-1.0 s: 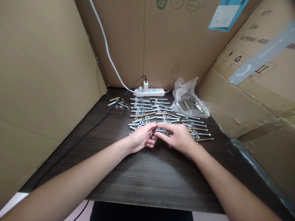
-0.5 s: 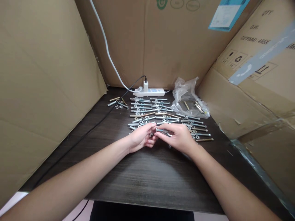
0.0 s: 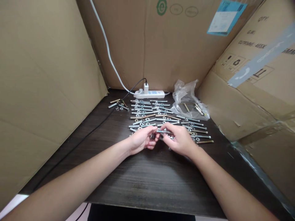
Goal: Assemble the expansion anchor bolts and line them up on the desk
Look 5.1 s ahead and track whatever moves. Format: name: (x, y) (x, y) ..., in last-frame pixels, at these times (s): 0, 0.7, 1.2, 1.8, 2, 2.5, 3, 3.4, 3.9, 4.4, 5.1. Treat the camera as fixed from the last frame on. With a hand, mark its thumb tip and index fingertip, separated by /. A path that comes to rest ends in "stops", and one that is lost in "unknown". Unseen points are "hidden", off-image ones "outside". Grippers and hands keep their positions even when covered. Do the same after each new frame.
silver anchor sleeve: (163, 132) (162, 129) (150, 131) (137, 145) (136, 145) stops
silver threaded bolt: (161, 131) (163, 129) (162, 131) (149, 146) (147, 145) (146, 143) (152, 142) stops
left hand: (158, 128)/(157, 136) (163, 128)/(156, 134) (147, 132)/(143, 133) (132, 145)/(128, 148) (134, 147)/(133, 146) (136, 142)/(134, 143) (144, 161)/(146, 165) (146, 153)/(150, 157) (142, 131)/(145, 133) (140, 131)/(143, 134) (139, 129)/(141, 133)
right hand: (163, 136)/(160, 132) (163, 133)/(158, 132) (165, 135)/(159, 131) (153, 147)/(148, 146) (152, 146)/(149, 146) (150, 144)/(146, 143) (155, 138)/(151, 137) (155, 140)/(151, 139) (156, 143)/(154, 144) (149, 152)/(146, 153) (197, 111)/(194, 111)

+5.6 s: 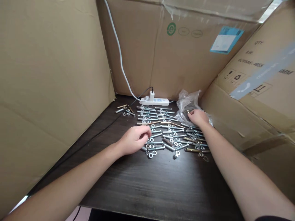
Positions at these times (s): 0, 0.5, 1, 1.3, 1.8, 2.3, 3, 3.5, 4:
gold anchor sleeve: (190, 114) (177, 128) (175, 135) (172, 137) (172, 137) (173, 138) (176, 138) stops
gold anchor nut and washer: (188, 111) (170, 126) (166, 131) (166, 133) (164, 133) (165, 133) stops
left hand: (146, 135)/(149, 140) (157, 132)/(159, 129) (163, 135)/(166, 131) (164, 134)/(165, 133) (162, 133)/(164, 133) (163, 135)/(166, 134) (164, 138)/(167, 134) (164, 137)/(163, 139) (165, 136)/(168, 134)
right hand: (188, 114)/(190, 115) (174, 129)/(172, 127) (169, 136)/(165, 132) (168, 137)/(164, 135) stops

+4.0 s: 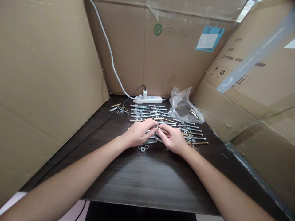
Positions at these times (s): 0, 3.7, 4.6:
left hand: (155, 130)/(158, 128) (179, 158)/(175, 177) (153, 132)/(156, 129)

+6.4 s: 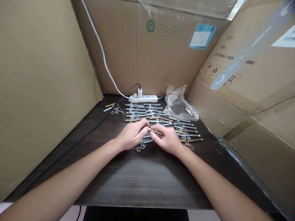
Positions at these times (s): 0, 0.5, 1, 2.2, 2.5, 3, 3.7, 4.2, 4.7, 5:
left hand: (148, 128)/(147, 131) (149, 131)/(152, 131) (150, 131)/(149, 134) (151, 131)/(148, 136) (149, 130)/(153, 130) (151, 132)/(147, 138) (150, 133)/(153, 133) (150, 132)/(152, 133) (150, 132)/(152, 134) (151, 132)/(147, 140)
right hand: (151, 134)/(149, 132) (153, 135)/(150, 133) (152, 135)/(151, 135) (154, 133)/(155, 137) (153, 134)/(154, 137) (153, 134)/(155, 137) stops

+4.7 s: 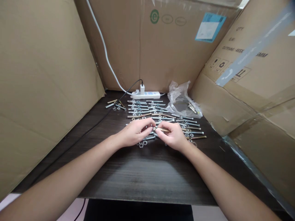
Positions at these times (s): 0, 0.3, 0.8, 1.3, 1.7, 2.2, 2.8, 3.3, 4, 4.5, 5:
gold anchor sleeve: (163, 130) (163, 130) (164, 130) (164, 130) (164, 130) (165, 128) (161, 128) (160, 128) (162, 146) (161, 143) (162, 144)
left hand: (152, 128)/(154, 130) (153, 128)/(150, 136) (153, 128)/(156, 130) (153, 128)/(151, 136) (153, 130)/(155, 129) (152, 126)/(150, 127) (150, 128)/(149, 126) (157, 125)/(153, 130) (160, 146)/(157, 146) (156, 143)/(153, 144) (160, 146)/(158, 146)
right hand: (156, 131)/(159, 135) (156, 131)/(159, 135) (156, 131)/(158, 134) (157, 131)/(159, 135) (156, 131)/(158, 134) (158, 130)/(158, 132) (155, 129)/(151, 127) (155, 131)/(150, 124) (181, 145)/(180, 147) (175, 144)/(173, 144) (174, 139)/(171, 139)

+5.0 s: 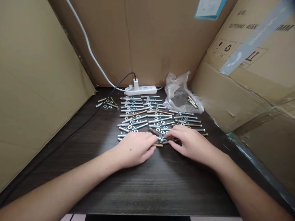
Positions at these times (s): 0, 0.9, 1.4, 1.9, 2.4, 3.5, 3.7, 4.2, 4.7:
shiny expansion anchor bolt: (193, 102) (193, 102) (193, 102) (193, 102) (193, 102) (190, 100) (190, 101) (189, 103) (195, 95)
left hand: (154, 149)/(153, 149) (155, 146)/(154, 146) (154, 146)/(151, 147) (156, 146)/(152, 147) (153, 141)/(153, 144) (149, 144)/(151, 146) stops
right hand: (171, 140)/(168, 140) (177, 148)/(176, 147) (174, 143)/(172, 142) (163, 156)/(173, 155) (170, 134)/(178, 140) (187, 104)/(188, 103) (185, 104)/(187, 105) (184, 105)/(187, 106) (196, 91)/(195, 97)

